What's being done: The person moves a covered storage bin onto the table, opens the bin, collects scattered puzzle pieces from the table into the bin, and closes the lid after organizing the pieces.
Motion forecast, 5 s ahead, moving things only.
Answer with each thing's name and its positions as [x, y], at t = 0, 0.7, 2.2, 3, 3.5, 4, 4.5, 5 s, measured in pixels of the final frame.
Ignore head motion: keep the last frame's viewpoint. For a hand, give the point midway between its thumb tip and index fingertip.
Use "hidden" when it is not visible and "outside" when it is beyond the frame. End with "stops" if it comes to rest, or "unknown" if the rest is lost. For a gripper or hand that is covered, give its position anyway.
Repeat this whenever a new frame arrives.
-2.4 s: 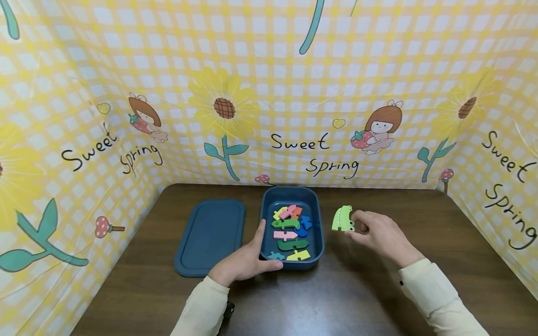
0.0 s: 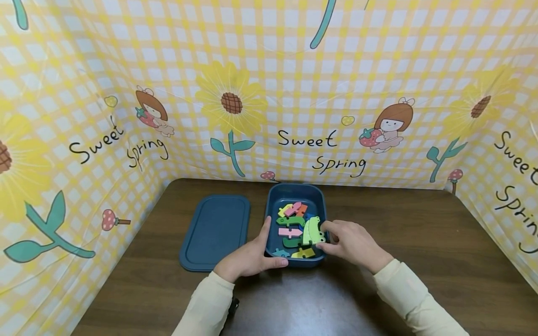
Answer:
light green frog puzzle piece: [313, 232] [307, 244] stops
left hand: [268, 234] [268, 234] [232, 234] [198, 244] [194, 247] [194, 246] [194, 243] [194, 241]
right hand: [309, 239] [307, 240] [276, 258] [225, 265] [221, 257] [219, 249] [220, 240] [218, 240]

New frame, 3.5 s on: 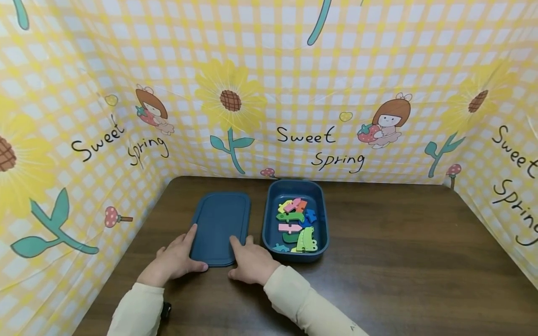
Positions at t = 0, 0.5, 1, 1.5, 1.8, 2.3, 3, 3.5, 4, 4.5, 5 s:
dark blue bin lid: [220, 228] [219, 227] [217, 225] [216, 223] [214, 222] [212, 213] [230, 199] [264, 196] [289, 202] [299, 207] [300, 209]
left hand: [195, 243] [195, 242] [195, 239] [195, 237] [193, 236] [190, 229] [209, 216] [243, 212] [267, 216] [277, 219] [281, 222]
right hand: [221, 252] [219, 245] [220, 236] [219, 236] [217, 236] [215, 231] [236, 218] [270, 215] [294, 218] [306, 222] [308, 227]

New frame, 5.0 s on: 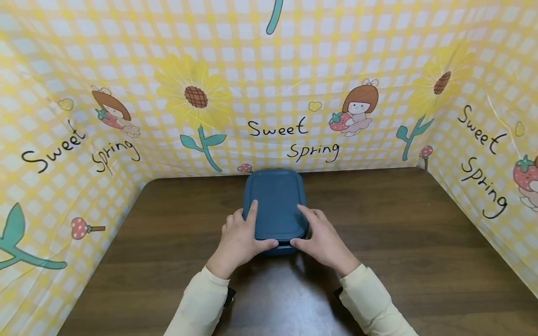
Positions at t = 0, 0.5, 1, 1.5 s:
left hand: [258, 219] [256, 222] [251, 226] [251, 229]

